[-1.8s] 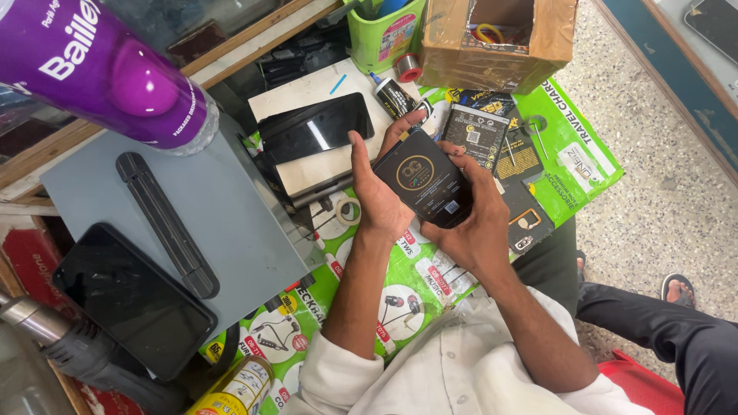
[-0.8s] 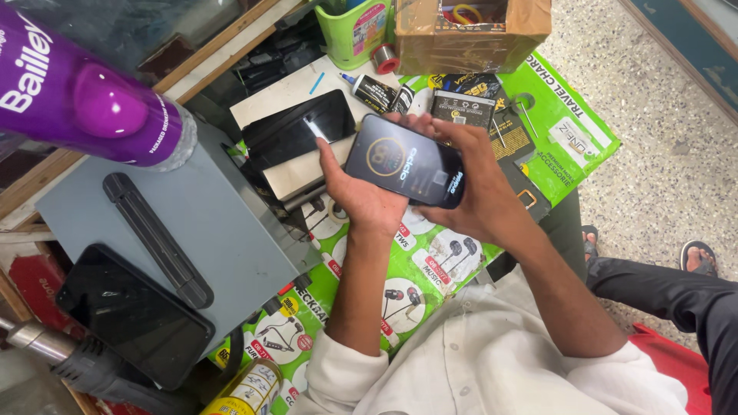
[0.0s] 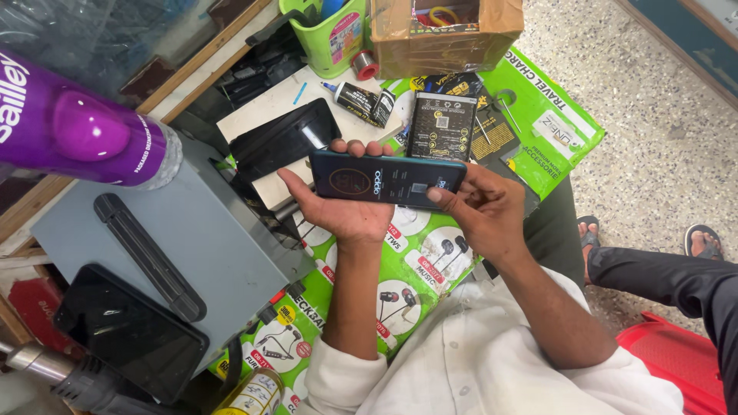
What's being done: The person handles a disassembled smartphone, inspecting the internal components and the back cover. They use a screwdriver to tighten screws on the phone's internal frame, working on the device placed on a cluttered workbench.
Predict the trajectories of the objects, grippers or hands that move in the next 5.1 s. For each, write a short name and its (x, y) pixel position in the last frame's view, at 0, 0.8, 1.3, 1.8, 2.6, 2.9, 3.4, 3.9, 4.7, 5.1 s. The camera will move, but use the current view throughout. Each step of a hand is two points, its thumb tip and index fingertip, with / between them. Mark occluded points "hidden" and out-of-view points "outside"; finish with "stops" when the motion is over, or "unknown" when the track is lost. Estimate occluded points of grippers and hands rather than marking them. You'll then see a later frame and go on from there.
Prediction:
teal smartphone with open back: (387, 180) (375, 176) (378, 173) (373, 173) (380, 172) (387, 172) (384, 170) (402, 174) (397, 175) (385, 172)
left hand: (277, 171)/(337, 147) (385, 169)/(362, 154) (384, 160)/(363, 150) (391, 161)/(372, 151) (399, 163)/(386, 151) (410, 164)/(397, 152) (400, 156)/(381, 143) (417, 160)/(402, 149) (410, 157)/(388, 153) (385, 153)/(366, 145)
right hand: (434, 194)/(434, 171) (454, 182)/(434, 170) (466, 161)/(437, 166) (437, 180)/(435, 173) (442, 182)/(443, 173) (441, 170)/(449, 178) (445, 176)/(446, 176) (474, 156)/(448, 172) (431, 162)/(452, 175) (448, 185)/(438, 171)

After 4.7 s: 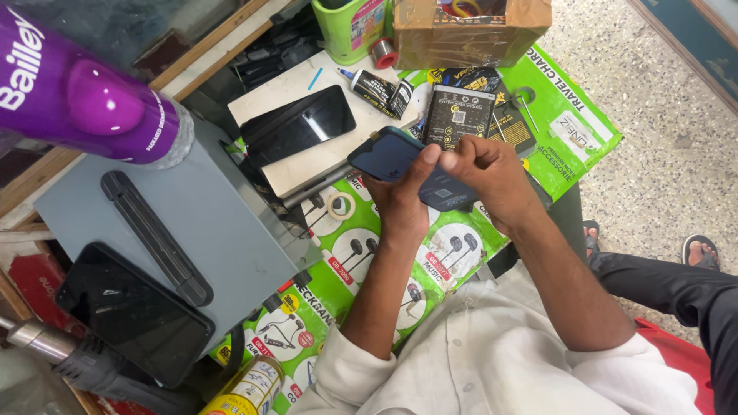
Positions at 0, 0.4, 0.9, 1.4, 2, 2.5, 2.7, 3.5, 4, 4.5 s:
teal smartphone with open back: (415, 169) (403, 166) (419, 168) (419, 167) (425, 165) (428, 168) (434, 170) (434, 171) (433, 172) (449, 178)
left hand: (431, 152)/(408, 147) (406, 146)/(385, 137) (419, 147)/(393, 136) (433, 142)/(414, 138) (409, 135)/(412, 129) (422, 138)/(420, 136) (435, 142)/(434, 143) (435, 140)/(437, 140) (429, 137)/(431, 138) (467, 153)/(464, 145)
right hand: (450, 158)/(470, 173) (467, 182)/(457, 168) (465, 147)/(473, 158) (456, 175)/(459, 165) (468, 137)/(455, 162) (452, 155)/(467, 172) (456, 134)/(471, 163) (455, 136)/(458, 164) (457, 159)/(459, 165) (497, 121)/(460, 145)

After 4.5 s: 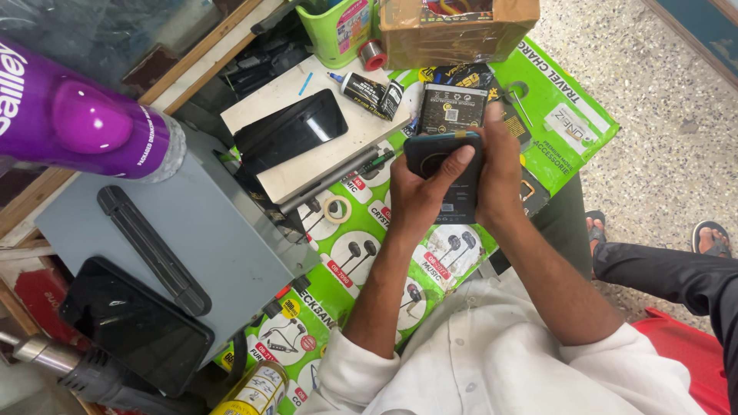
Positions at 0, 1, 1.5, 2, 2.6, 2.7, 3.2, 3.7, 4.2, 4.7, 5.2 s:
teal smartphone with open back: (443, 176) (439, 176) (471, 120) (446, 154) (448, 164) (455, 168) (444, 155) (469, 166) (467, 158) (470, 143) (568, 120)
black screen protector packet with QR code: (451, 113) (451, 113) (451, 113) (451, 113) (451, 113) (451, 113) (451, 113) (451, 113) (451, 113) (451, 113) (454, 139)
left hand: (460, 151)/(457, 142) (465, 152)/(429, 132) (427, 140)/(425, 123) (427, 154)/(413, 141) (449, 161)/(433, 147) (452, 161)/(436, 148) (430, 154)/(414, 141) (466, 164)/(452, 150) (461, 164)/(450, 147) (460, 163)/(443, 149) (453, 180)/(467, 128)
right hand: (490, 116)/(453, 142) (499, 110)/(467, 139) (547, 114)/(529, 114) (519, 146)/(499, 133) (483, 158)/(509, 159) (470, 157)/(509, 161) (504, 153)/(500, 139) (481, 134)/(508, 152) (480, 161)/(495, 154) (563, 109)/(566, 90) (576, 134)/(567, 111)

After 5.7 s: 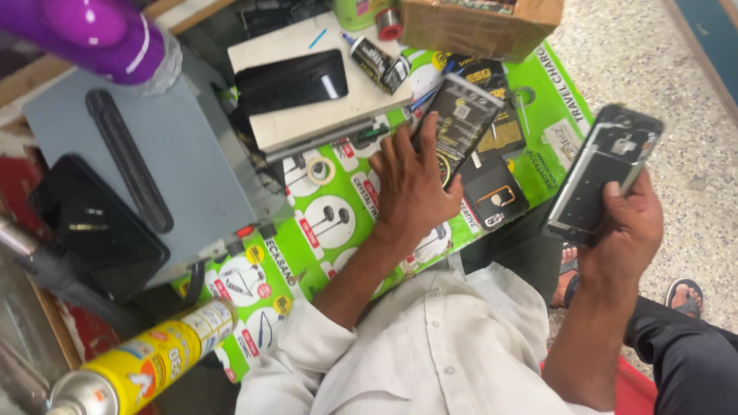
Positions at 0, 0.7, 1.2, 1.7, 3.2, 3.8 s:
teal smartphone with open back: (603, 175) (380, 228) (376, 214) (377, 209) stops
black screen protector packet with QR code: (454, 129) (400, 245) (395, 180) stops
left hand: (460, 179)/(431, 109) (359, 272)/(348, 189) (364, 252)/(352, 194) stops
right hand: (611, 183)/(615, 149) (387, 222)/(357, 197) (415, 144)/(413, 135) (422, 145)/(414, 133) (412, 178)/(413, 170) (439, 141)/(428, 137)

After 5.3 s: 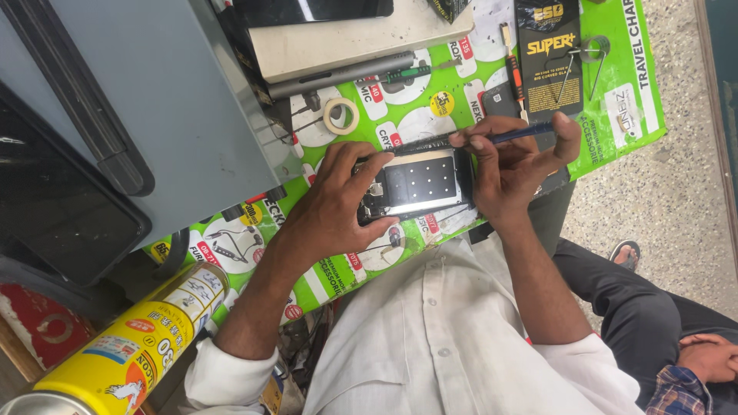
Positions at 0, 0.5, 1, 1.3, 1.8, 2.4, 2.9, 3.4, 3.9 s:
teal smartphone with open back: (415, 184) (416, 183) (415, 186) (422, 186) (412, 200) (422, 205) (429, 188) stops
blue screwdriver: (507, 135) (480, 147) (492, 149) (495, 150) (500, 161) (509, 170) (504, 152) (550, 138) (548, 60)
left hand: (391, 226)/(389, 157) (390, 227)/(389, 156) (390, 230)/(390, 159) (392, 229)/(392, 157) (386, 233)/(391, 162) (400, 243)/(398, 155) (404, 232)/(397, 152) (405, 229)/(402, 146) (407, 227)/(404, 145)
right hand: (479, 134)/(544, 120) (484, 153)/(506, 130) (483, 155)/(513, 129) (480, 164)/(516, 127) (474, 174)/(518, 148) (488, 188)/(538, 165) (479, 165)/(504, 145) (506, 142)/(576, 123) (507, 75)/(603, 35)

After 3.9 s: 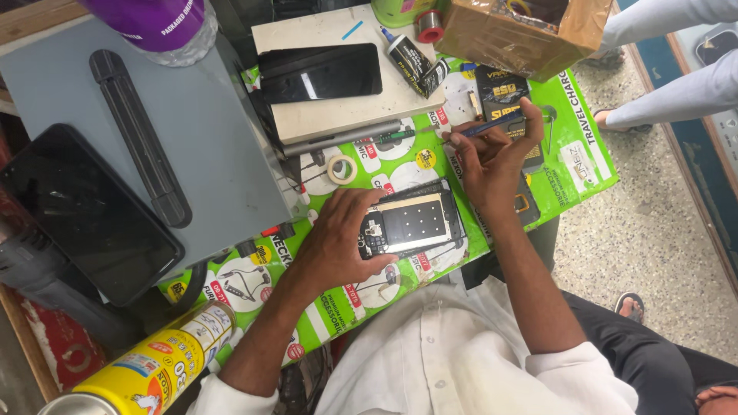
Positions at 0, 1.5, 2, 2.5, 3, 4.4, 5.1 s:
blue screwdriver: (487, 124) (502, 123) (497, 157) (501, 169) (503, 179) (496, 170) (495, 171)
left hand: (390, 261)/(380, 193) (389, 258)/(381, 193) (390, 256)/(383, 196) (392, 261)/(393, 201) (392, 268)/(388, 204) (370, 217)/(365, 196) (392, 255)/(385, 202)
right hand: (459, 137)/(521, 105) (470, 134)/(545, 108) (464, 172)/(530, 130) (468, 186)/(534, 146) (474, 195)/(532, 157) (468, 183)/(537, 145) (465, 182)/(531, 153)

